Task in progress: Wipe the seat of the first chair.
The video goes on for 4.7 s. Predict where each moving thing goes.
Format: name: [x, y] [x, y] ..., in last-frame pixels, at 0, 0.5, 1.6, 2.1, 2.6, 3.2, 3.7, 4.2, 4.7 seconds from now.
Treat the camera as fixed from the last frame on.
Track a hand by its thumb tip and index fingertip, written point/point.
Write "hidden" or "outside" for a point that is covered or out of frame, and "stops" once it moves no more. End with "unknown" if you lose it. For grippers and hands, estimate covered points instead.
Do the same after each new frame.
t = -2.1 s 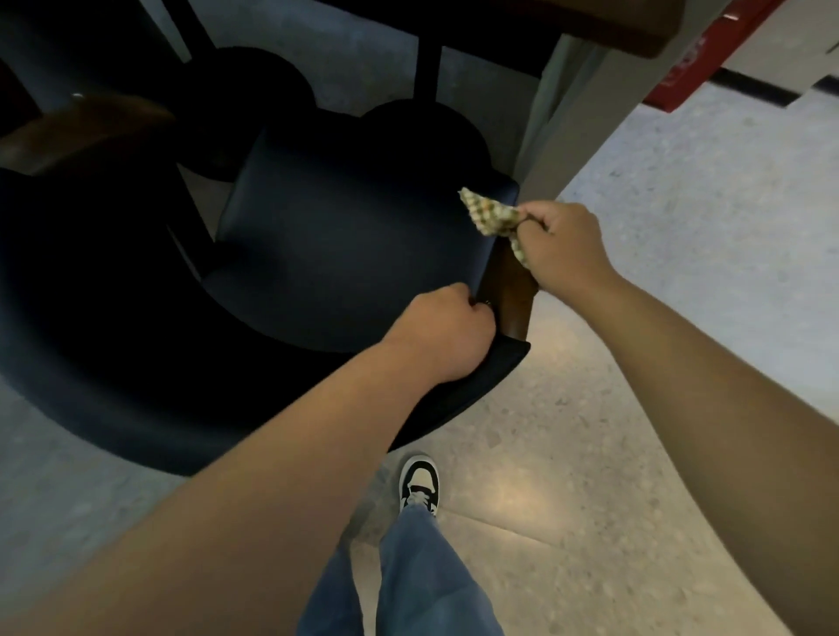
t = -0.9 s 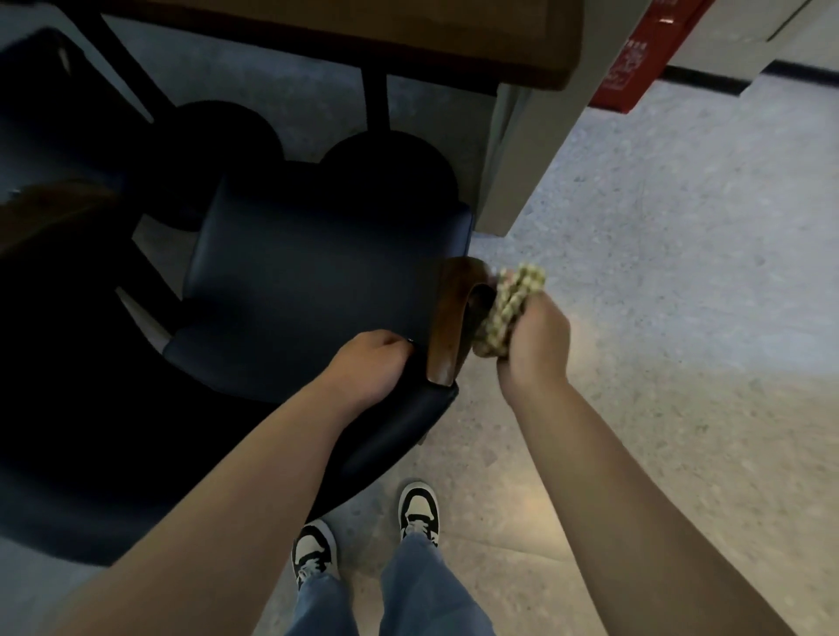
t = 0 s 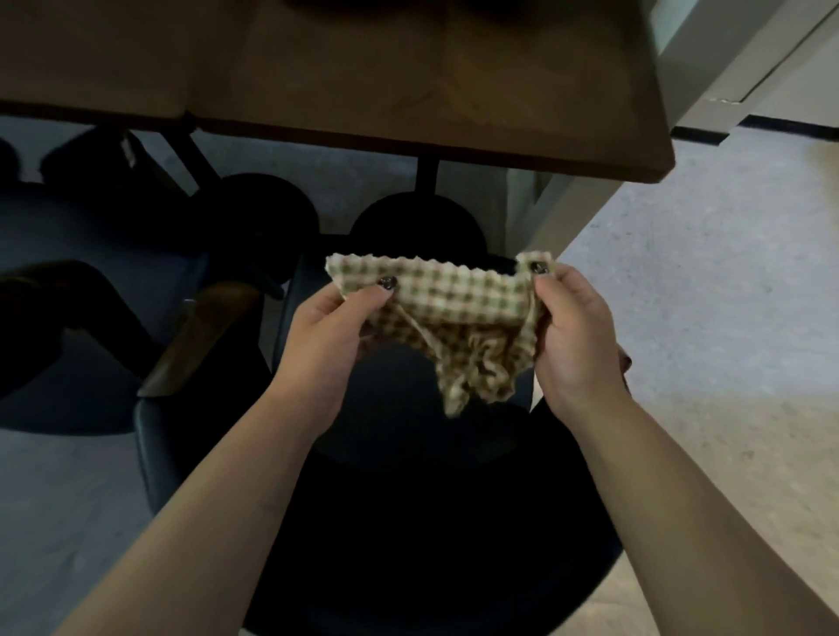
green and beige checkered cloth: [452, 315] [416, 316] [412, 294] [411, 304] [403, 275] [402, 266] [414, 262] [433, 271] [436, 266]
left hand: [385, 281]/[401, 285] [341, 283]/[355, 277] [365, 312]/[368, 319] [379, 289]/[361, 308] [358, 273]/[358, 269] [336, 255]/[344, 252] [340, 235]/[349, 234] [363, 239]/[359, 227] [362, 269]/[361, 237]
right hand: [529, 271]/[510, 269] [501, 310]/[482, 295] [463, 303]/[470, 320] [442, 293]/[459, 306] [460, 273]/[451, 268] [476, 254]/[466, 238] [492, 247]/[482, 240] [494, 248]/[482, 246] [497, 237]/[486, 217]

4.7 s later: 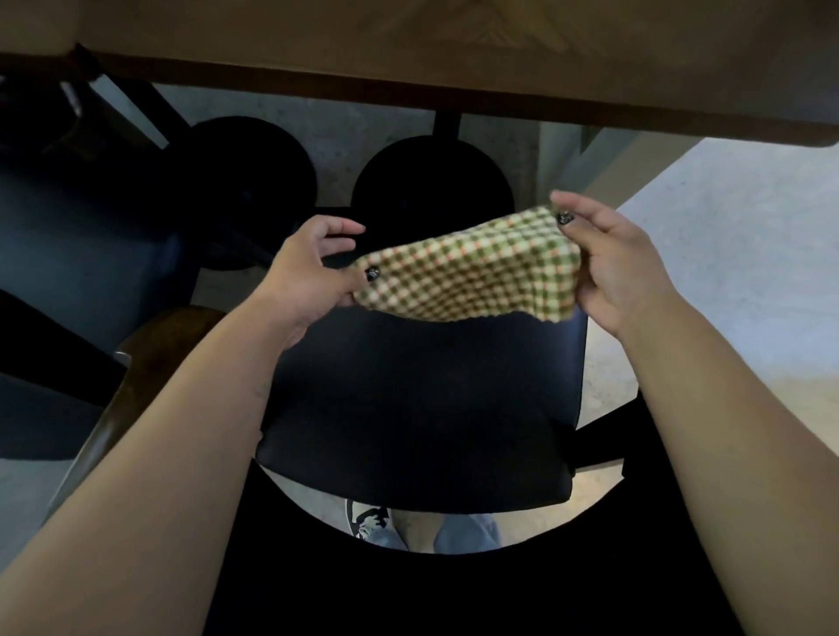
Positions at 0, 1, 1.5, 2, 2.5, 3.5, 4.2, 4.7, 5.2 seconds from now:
green and beige checkered cloth: [472, 273] [447, 287] [443, 302] [420, 221] [347, 258] [289, 246] [295, 294] [358, 203] [321, 300]
left hand: [370, 275]/[366, 231] [401, 251]/[408, 256] [420, 268]/[433, 253] [266, 268]/[283, 256] [287, 299]/[281, 247] [294, 321]/[282, 261] [280, 332]/[279, 299] stops
right hand: [561, 229]/[548, 201] [495, 256]/[510, 274] [467, 275]/[488, 235] [416, 220]/[427, 209] [332, 286]/[334, 241] [296, 270]/[282, 233] [313, 319]/[295, 289] [357, 224]/[354, 190] [347, 310]/[322, 297]

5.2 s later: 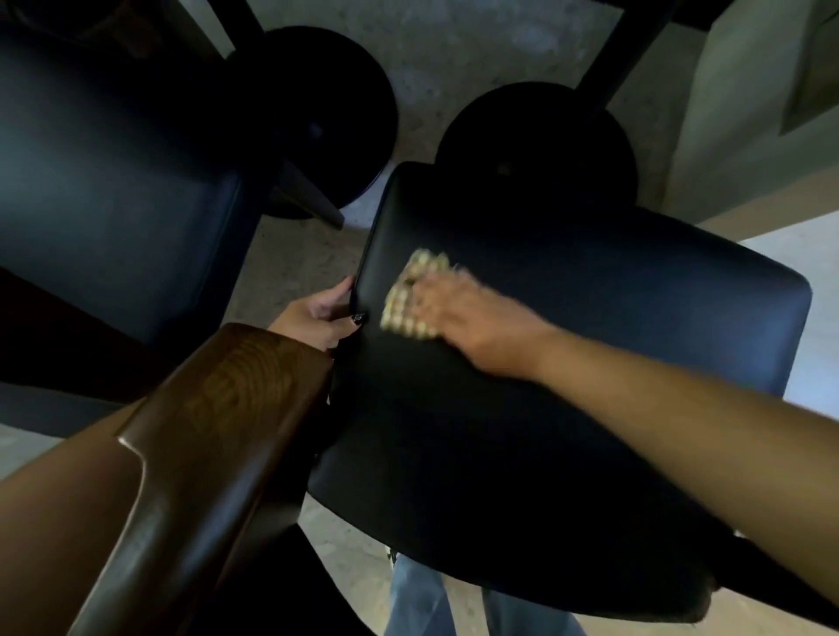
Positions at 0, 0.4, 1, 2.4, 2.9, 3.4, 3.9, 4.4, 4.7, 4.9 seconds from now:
green and beige checkered cloth: [417, 295] [475, 211] [565, 205] [779, 336] [484, 286] [715, 379] [498, 243] [617, 216] [767, 272] [724, 262]
left hand: [357, 324]/[356, 280] [378, 287]/[383, 222] [479, 326]/[434, 192] [425, 325]/[473, 203] [426, 323]/[475, 204] [426, 321]/[472, 200] [422, 317]/[469, 203] [422, 322]/[468, 203] [421, 316]/[468, 202] [422, 314]/[470, 203]
right hand: [449, 315]/[418, 291] [477, 261]/[470, 214] [564, 250]/[564, 200] [725, 355]/[777, 332] [492, 341]/[484, 286] [657, 397]/[711, 372] [496, 298]/[490, 239] [610, 267]/[611, 212] [732, 305]/[762, 261] [681, 298]/[718, 251]

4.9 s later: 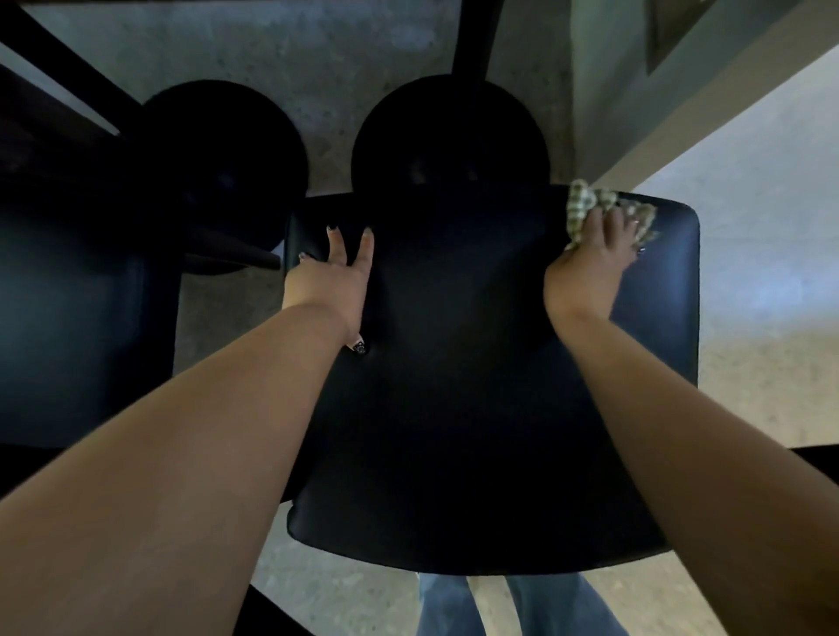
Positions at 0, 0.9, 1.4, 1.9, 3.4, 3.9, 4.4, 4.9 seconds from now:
green and beige checkered cloth: [607, 215] [425, 283] [396, 432] [441, 308] [586, 337] [476, 462] [331, 460] [409, 540]
left hand: [353, 339]/[365, 224] [314, 319]/[353, 247] [332, 346]/[351, 252] [367, 436]/[343, 359] [603, 540]/[495, 503] [572, 617]/[463, 607] [589, 424]/[523, 499] [582, 424]/[521, 496]
right hand: [580, 258]/[600, 206] [432, 338]/[420, 284] [436, 447]/[403, 440] [473, 342]/[433, 308] [632, 346]/[561, 331] [524, 455]/[457, 465] [375, 442]/[318, 461] [423, 505]/[406, 549]

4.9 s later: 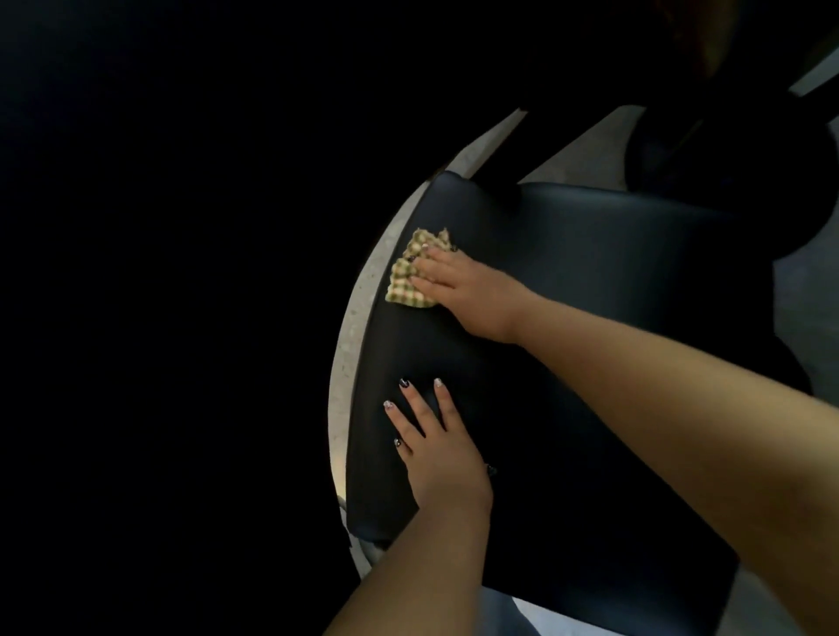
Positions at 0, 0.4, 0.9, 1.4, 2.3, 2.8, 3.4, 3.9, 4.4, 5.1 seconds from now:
green and beige checkered cloth: [419, 268] [415, 248] [496, 263] [577, 275] [410, 342] [449, 325] [489, 354] [507, 343] [669, 335] [717, 488]
left hand: [483, 457]/[432, 378] [483, 459]/[432, 378] [466, 444]/[431, 375] [486, 468]/[433, 376] [356, 419]/[359, 359] [350, 418]/[352, 345] [383, 416]/[395, 340] [394, 413]/[423, 339] [417, 439]/[420, 341] [423, 440]/[422, 340]
right hand: [445, 287]/[412, 264] [440, 276]/[405, 247] [505, 315]/[493, 267] [563, 332]/[563, 280] [420, 370]/[398, 337] [471, 367]/[453, 322] [502, 382]/[488, 368] [522, 387]/[511, 351] [663, 389]/[669, 330] [684, 521]/[719, 478]

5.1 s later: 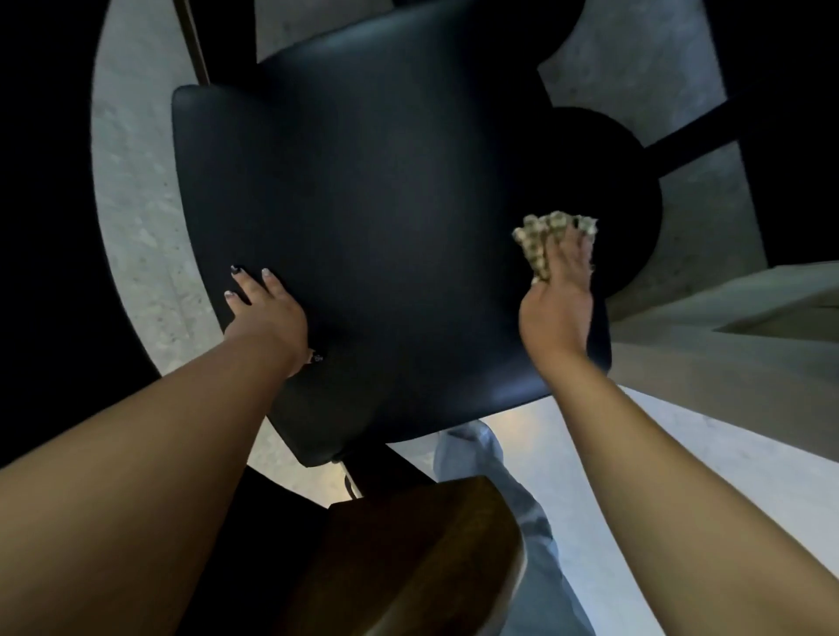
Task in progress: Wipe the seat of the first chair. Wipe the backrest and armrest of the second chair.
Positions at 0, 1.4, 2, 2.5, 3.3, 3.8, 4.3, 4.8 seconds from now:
green and beige checkered cloth: [554, 241] [468, 348] [445, 314] [475, 184] [389, 95] [444, 263] [673, 150] hidden
left hand: [316, 353]/[259, 268] [387, 354]/[378, 245] [373, 350]/[361, 245] [375, 343]/[358, 243] [361, 338]/[357, 244] [386, 336]/[348, 263] unknown
right hand: [544, 282]/[554, 233] [471, 395]/[462, 352] [448, 363]/[432, 321] [460, 226]/[467, 170] [378, 130]/[364, 74] [458, 270]/[441, 241] unknown

